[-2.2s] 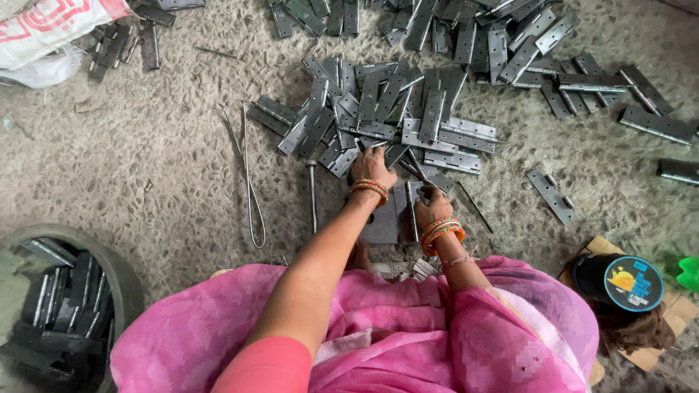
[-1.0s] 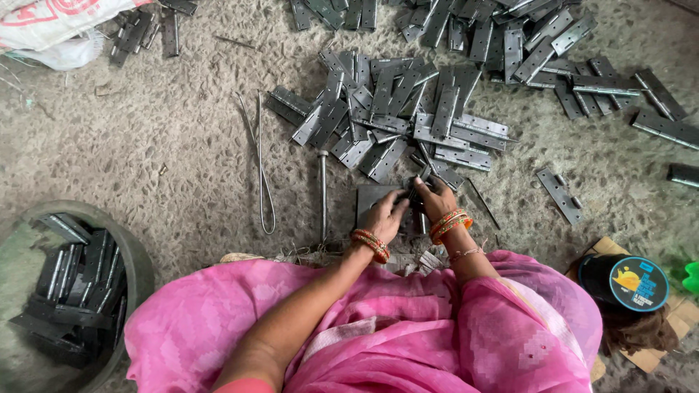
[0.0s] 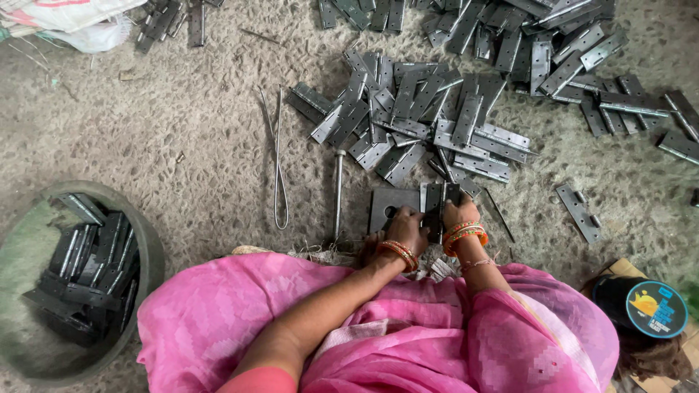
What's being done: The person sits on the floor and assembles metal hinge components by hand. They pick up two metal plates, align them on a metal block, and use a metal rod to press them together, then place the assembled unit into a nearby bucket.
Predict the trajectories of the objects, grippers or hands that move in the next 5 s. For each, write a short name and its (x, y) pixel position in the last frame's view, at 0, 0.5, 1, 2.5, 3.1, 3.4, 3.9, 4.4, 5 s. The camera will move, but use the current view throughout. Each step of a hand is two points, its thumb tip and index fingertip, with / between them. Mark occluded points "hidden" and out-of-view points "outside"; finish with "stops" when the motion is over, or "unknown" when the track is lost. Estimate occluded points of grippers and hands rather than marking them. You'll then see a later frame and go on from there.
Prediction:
steel butt hinge: (370, 150) (370, 150) (374, 152) (422, 218) (422, 218) (422, 218) hidden hidden hidden
steel butt hinge: (401, 163) (401, 163) (401, 163) (407, 161) (384, 176) (402, 190) (433, 207) (429, 213) (429, 213)
left hand: (427, 227)/(422, 215) (372, 171)/(364, 161) (374, 156)/(356, 140) (406, 179)/(389, 150) (386, 179)/(375, 169) (402, 198)/(397, 194) (422, 224)/(407, 212) (350, 145)/(340, 131) (344, 133)/(334, 123)
right hand: (447, 196)/(456, 189) (444, 198)/(460, 184) (443, 199)/(458, 187) (431, 200)/(453, 191) (431, 196)/(448, 189) (438, 189)/(451, 187) (431, 201)/(459, 185) (430, 211)/(454, 191) (428, 208)/(453, 195)

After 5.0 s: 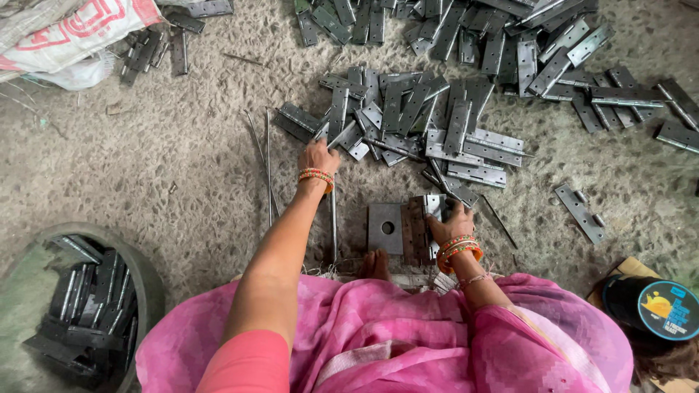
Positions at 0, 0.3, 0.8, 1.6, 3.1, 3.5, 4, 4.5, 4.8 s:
steel butt hinge: (343, 136) (353, 165) (380, 204) (420, 221) stops
steel butt hinge: (339, 110) (339, 110) (339, 110) (339, 110) (336, 106) (336, 113) (338, 155) (374, 211) (400, 229)
left hand: (335, 148)/(325, 139) (346, 170)/(348, 175) (367, 222)/(363, 212) (422, 229)/(406, 213) (338, 126)/(324, 114) (337, 130)/(329, 118) (344, 164)/(336, 155) (377, 215)/(368, 201) (390, 239)/(386, 221)
right hand: (427, 215)/(452, 200) (426, 211)/(450, 197) (444, 191)/(457, 182) (427, 197)/(436, 188) (430, 215)/(446, 207) (431, 213)/(446, 204) (424, 204)/(440, 194) (420, 195)/(436, 183) (399, 202)/(418, 193)

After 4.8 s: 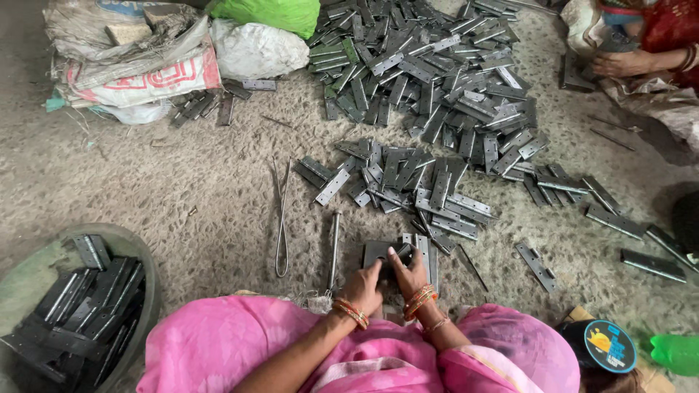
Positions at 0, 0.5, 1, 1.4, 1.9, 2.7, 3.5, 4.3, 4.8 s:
stack of metal hinges: (422, 255) (422, 255) (422, 255) (422, 255) (417, 265) (434, 271) (433, 262) (392, 259) (196, 238)
steel butt hinge: (395, 259) (396, 280) (395, 284) (388, 253) (413, 264) hidden hidden hidden hidden
left hand: (381, 281)/(378, 265) (392, 274)/(395, 273) (389, 276)/(394, 281) (387, 252)/(381, 251) (409, 272)/(398, 258) (431, 268)/(429, 254) (439, 269)/(421, 249) (404, 284)/(401, 270) (212, 262)/(213, 245)
right hand: (392, 248)/(407, 245) (407, 265)/(415, 249) (402, 274)/(404, 251) (444, 250)/(449, 245) (430, 247)/(439, 251) (433, 252)/(452, 277) (443, 245)/(447, 258) (405, 240)/(406, 237) (244, 278)/(242, 236)

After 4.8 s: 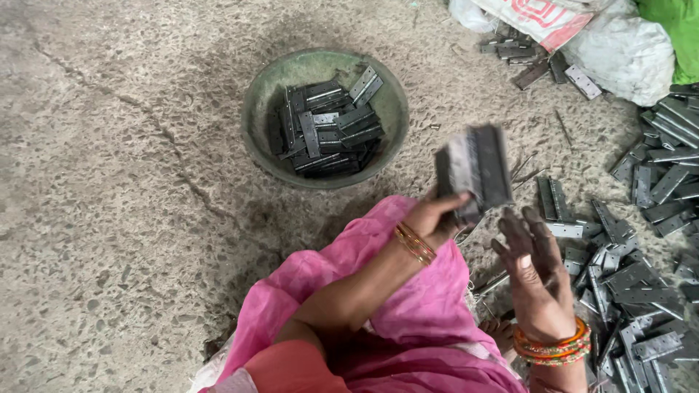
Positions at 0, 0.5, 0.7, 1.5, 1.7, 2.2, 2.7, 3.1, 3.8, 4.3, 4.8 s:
stack of metal hinges: (475, 171) (326, 141) (326, 141) hidden hidden hidden hidden hidden hidden hidden hidden
steel butt hinge: hidden hidden hidden hidden hidden hidden hidden outside (607, 332) (594, 336) (592, 359)
left hand: (463, 198)/(465, 183) (447, 169)/(447, 167) (514, 231)/(515, 230) (514, 309)/(514, 314) (504, 315)/(502, 319) (496, 314)/(497, 316) (495, 312)/(494, 313) (505, 319)/(507, 313) (524, 334)/(517, 311) (521, 337)/(509, 330) (518, 345)/(511, 350)
right hand: (525, 259)/(529, 217) (596, 334)/(601, 304) outside/(680, 367) outside outside outside (588, 392)/outside (607, 382)/(611, 386) (574, 362)/(557, 349) (544, 348)/(534, 341) (532, 352)/(526, 343)

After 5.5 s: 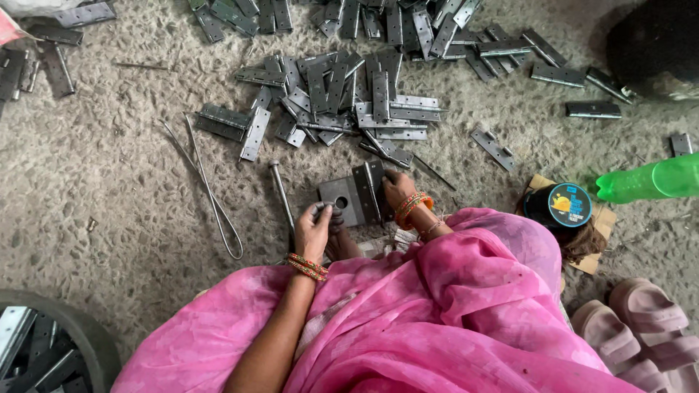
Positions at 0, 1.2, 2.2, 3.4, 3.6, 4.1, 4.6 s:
steel butt hinge: hidden (386, 151) (365, 211) (322, 189) (320, 186) (322, 194) (322, 181)
left hand: (329, 207)/(334, 207) (333, 215)/(339, 217) (362, 225)/(351, 195) (329, 198)/(322, 208) stops
right hand: (382, 176)/(381, 169) (382, 159)/(393, 147) (377, 195)/(376, 197) (370, 186)/(368, 184) stops

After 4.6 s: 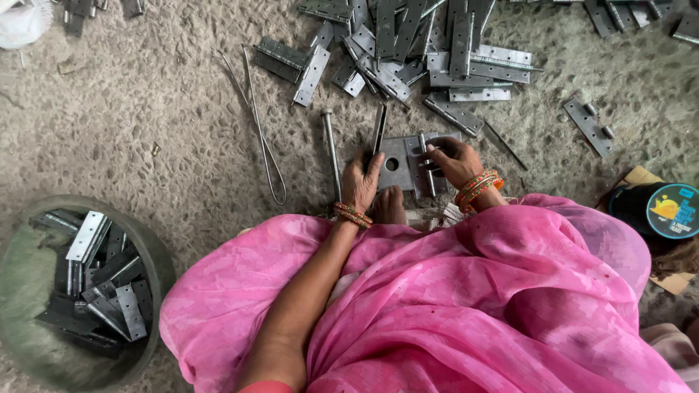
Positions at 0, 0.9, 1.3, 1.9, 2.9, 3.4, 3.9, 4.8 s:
steel butt hinge: (378, 135) (417, 156) (412, 160) (407, 171) (374, 150) (372, 154) (382, 151) (398, 160)
left hand: (380, 156)/(373, 165) (410, 175)/(407, 173) (391, 165)/(407, 180) (403, 167)/(399, 154) (369, 156)/(369, 146) (368, 159)/(369, 154) (370, 158)/(371, 152) (413, 172)/(405, 154)
right hand: (429, 147)/(426, 145) (415, 159)/(416, 159) (425, 155)/(418, 150) (414, 166)/(411, 154) (447, 130)/(445, 124) (448, 132)/(443, 124) (448, 132)/(442, 125) (440, 157)/(446, 153)

